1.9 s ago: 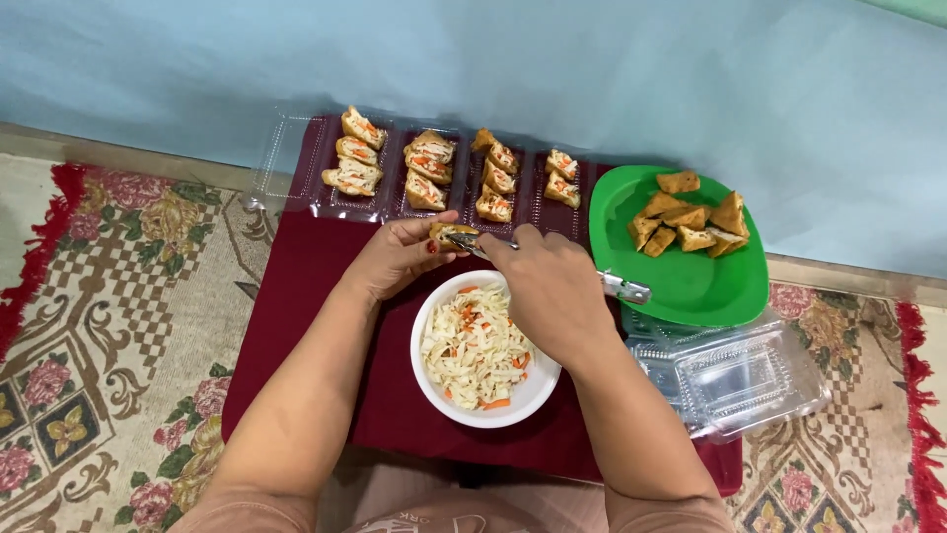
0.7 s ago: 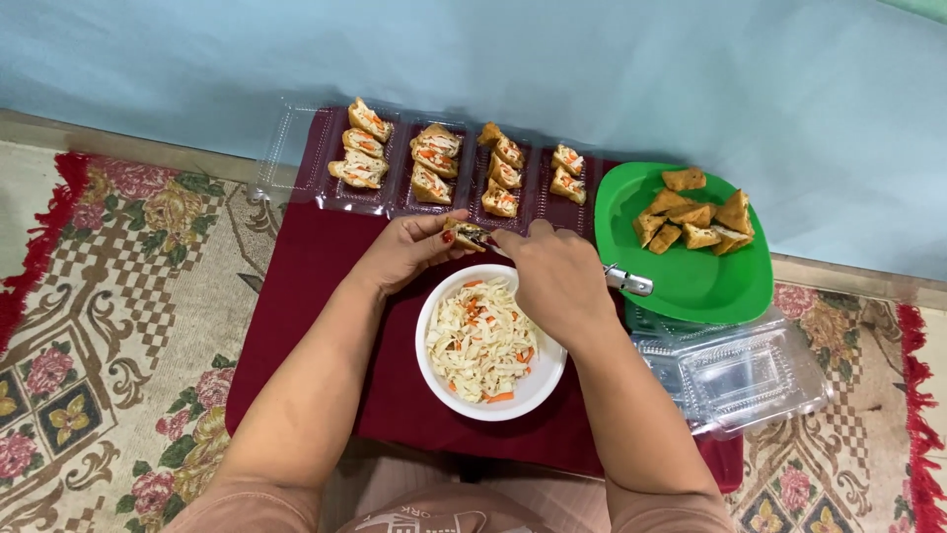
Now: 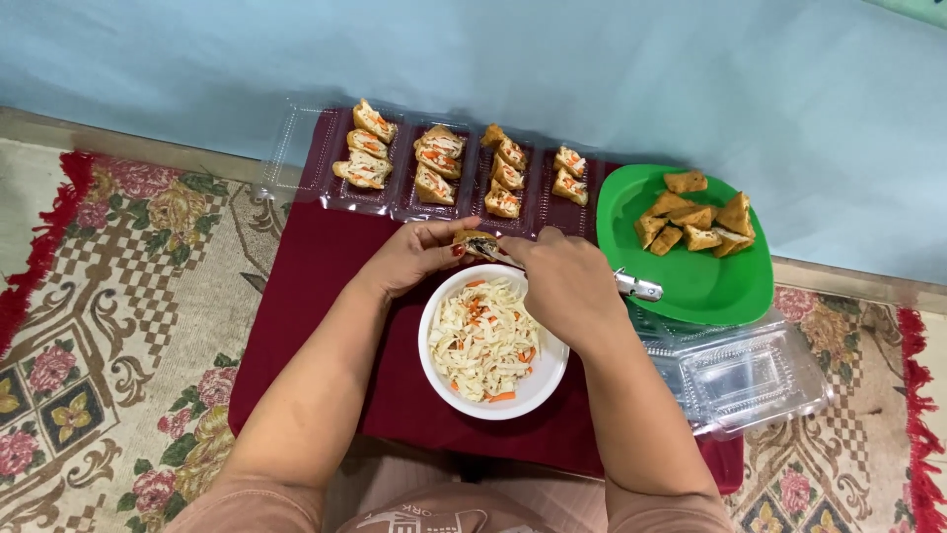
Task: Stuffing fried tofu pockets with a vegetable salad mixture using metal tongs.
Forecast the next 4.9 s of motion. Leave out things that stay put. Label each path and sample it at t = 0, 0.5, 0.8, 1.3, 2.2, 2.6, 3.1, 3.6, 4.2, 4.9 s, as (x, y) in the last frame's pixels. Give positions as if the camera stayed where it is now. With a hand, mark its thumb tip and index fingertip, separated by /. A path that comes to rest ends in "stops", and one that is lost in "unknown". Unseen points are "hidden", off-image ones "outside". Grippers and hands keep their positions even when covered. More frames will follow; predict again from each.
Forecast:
fried tofu pocket: (475, 243) (457, 224) (464, 234) (463, 232) (447, 222) (462, 237) (467, 247) (473, 267) (448, 255) (459, 243)
metal tongs: (562, 268) (574, 254) (557, 259) (558, 259) (578, 297) (554, 305) (584, 339) (562, 337) (589, 327) (589, 331)
left hand: (460, 252)/(471, 219) (440, 231)/(447, 204) (447, 240)/(454, 210) (448, 240)/(456, 208) (421, 224)/(443, 191) (435, 240)/(457, 208) (442, 252)/(463, 220) (465, 293)/(473, 251) (442, 275)/(449, 234) (446, 276)/(449, 225)
right hand: (546, 271)/(505, 247) (561, 256)/(518, 228) (551, 259)/(505, 240) (546, 262)/(495, 236) (559, 326)/(526, 283) (528, 322)/(493, 302) (573, 363)/(529, 322) (522, 329)/(507, 325) (560, 338)/(542, 292) (561, 346)/(530, 302)

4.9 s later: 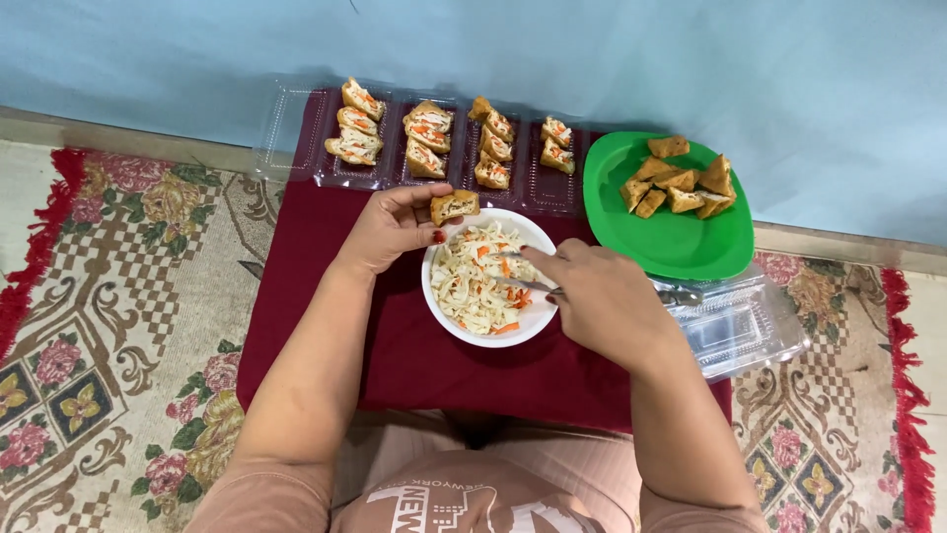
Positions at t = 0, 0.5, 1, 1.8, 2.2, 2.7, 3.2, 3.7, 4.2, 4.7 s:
metal tongs: (586, 283) (580, 261) (565, 253) (573, 267) (554, 282) (566, 266) (572, 275) (564, 269) (576, 261) (569, 270)
left hand: (445, 239)/(445, 189) (452, 238)/(451, 191) (460, 240)/(462, 198) (460, 237)/(458, 193) (458, 236)/(456, 194) (458, 235)/(458, 193) (458, 235)/(460, 194) (459, 236)/(461, 199) (458, 229)/(458, 192) (457, 230)/(457, 191)
right hand: (560, 298)/(528, 258) (556, 270)/(520, 248) (562, 274)/(541, 232) (553, 280)/(510, 259) (533, 303)/(494, 270) (553, 281)/(516, 246) (562, 292)/(538, 250) (552, 289)/(529, 246) (553, 274)/(530, 244) (552, 284)/(522, 251)

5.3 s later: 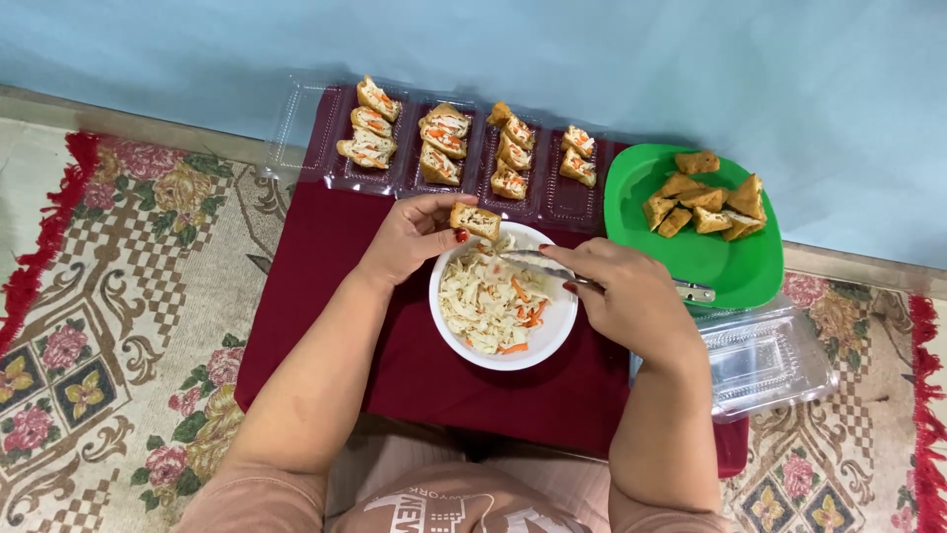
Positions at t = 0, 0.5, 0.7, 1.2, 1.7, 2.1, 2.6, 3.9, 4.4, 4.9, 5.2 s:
fried tofu pocket: (475, 222) (476, 225) (476, 228) (471, 233) (471, 221) (449, 194) (462, 204) (450, 208) (460, 207) stops
metal tongs: (598, 274) (591, 268) (588, 266) (579, 256) (572, 243) (559, 250) (570, 255) (558, 258) (560, 253) (558, 243) (578, 245)
left hand: (470, 243)/(472, 201) (472, 249)/(474, 205) (473, 255)/(475, 210) (475, 260)/(477, 213) (464, 242)/(464, 202) (448, 207)/(446, 175) (467, 224)/(461, 180) (452, 208)/(454, 180) (452, 213)/(459, 178) (445, 205)/(459, 176) (443, 201)/(456, 175)
right hand: (569, 280)/(545, 251) (567, 278)/(548, 242) (561, 272)/(543, 239) (556, 256)/(533, 229) (553, 244)/(540, 210) (549, 247)/(519, 222) (554, 250)/(521, 230) (543, 273)/(527, 223) (539, 259)/(522, 220) (553, 246)/(522, 220) (558, 247)/(541, 219)

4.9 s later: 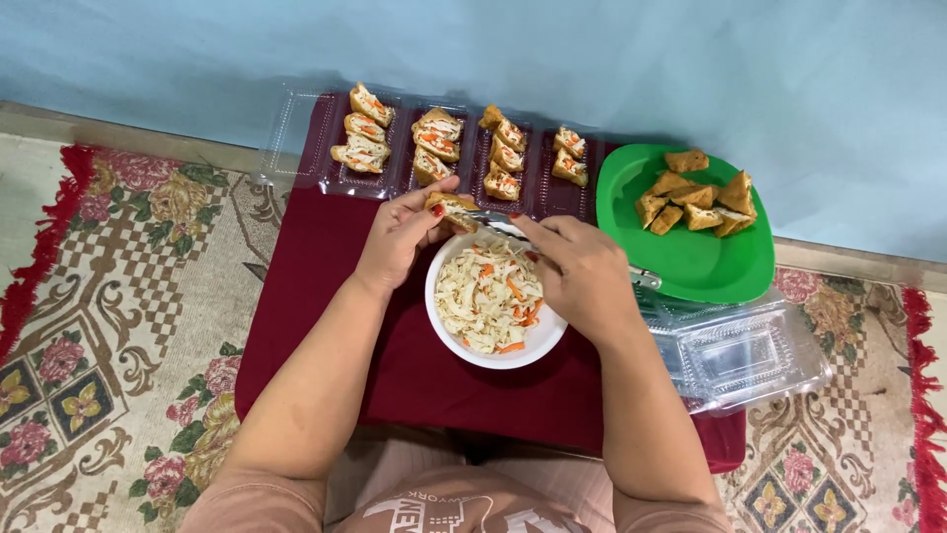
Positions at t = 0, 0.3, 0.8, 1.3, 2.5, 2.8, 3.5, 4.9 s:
fried tofu pocket: (454, 210) (453, 210) (459, 227) (465, 259) (472, 265) (475, 260) (462, 179) (460, 197)
metal tongs: (550, 244) (570, 245) (603, 287) (579, 326) (565, 325) (562, 317) (552, 252) (536, 256)
left hand: (439, 208)/(452, 180) (437, 205)/(449, 178) (453, 220)/(465, 185) (461, 263)/(469, 237) (467, 286)/(472, 235) (471, 276)/(477, 238) (454, 183)/(459, 156) (456, 201)/(460, 182)
right hand: (546, 247)/(514, 221) (550, 248)/(533, 220) (584, 289)/(568, 260) (559, 321)/(540, 290) (553, 322)/(525, 291) (546, 306)/(518, 278) (530, 258)/(529, 198) (523, 260)/(514, 221)

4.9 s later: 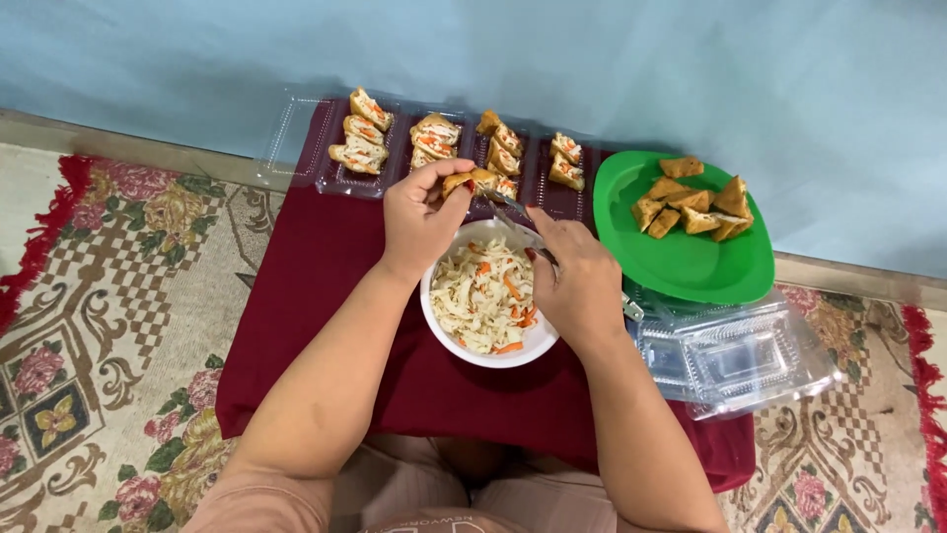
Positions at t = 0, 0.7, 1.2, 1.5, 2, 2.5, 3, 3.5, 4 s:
metal tongs: (550, 247) (555, 252) (546, 255) (548, 251) (548, 253) (548, 256) (557, 267) (552, 265) (549, 262)
left hand: (465, 189)/(470, 167) (458, 193)/(464, 175) (466, 213)/(473, 161) (473, 209)/(482, 190) (468, 217)/(486, 197) (466, 209)/(479, 192) (469, 207)/(476, 201) (472, 215)/(487, 196) (458, 194)/(467, 173)

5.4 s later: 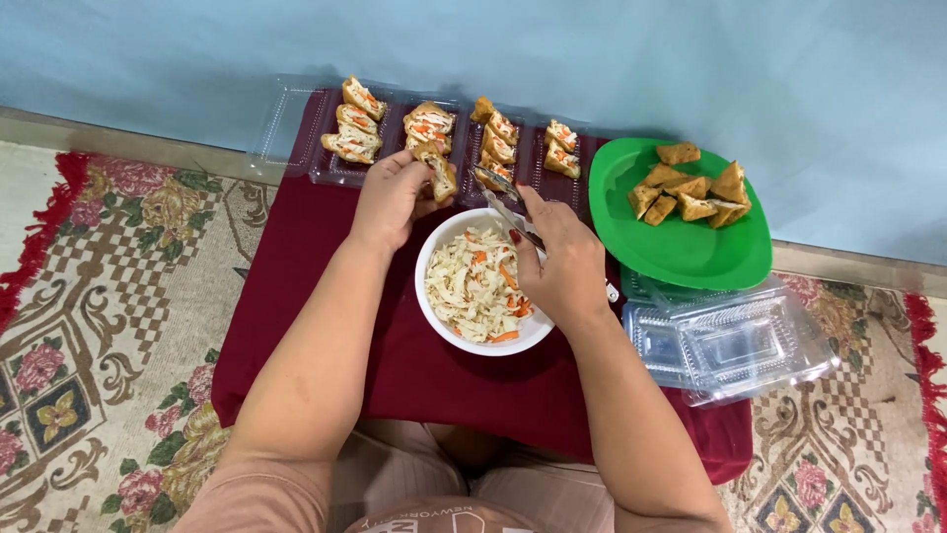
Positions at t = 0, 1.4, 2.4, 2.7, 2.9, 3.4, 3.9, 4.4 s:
fried tofu pocket: (438, 176) (436, 166) (454, 171) (461, 169) (457, 172) (470, 187) (473, 193) (465, 187)
metal tongs: (539, 235) (543, 236) (620, 276) (613, 278) (613, 272) (615, 231) (592, 228) (628, 250)
left hand: (433, 168)/(436, 163) (438, 176)/(438, 148) (450, 179)/(452, 146) (456, 179)/(452, 139) (456, 184)/(458, 144) (470, 208)/(472, 161) (478, 211)/(485, 174) (458, 187)/(473, 171)
right hand: (521, 230)/(520, 186) (523, 232)/(528, 180) (589, 288)/(553, 261) (572, 284)/(570, 282) (570, 281)/(576, 284) (574, 225)/(551, 207) (550, 218)/(535, 217) (583, 246)/(575, 195)

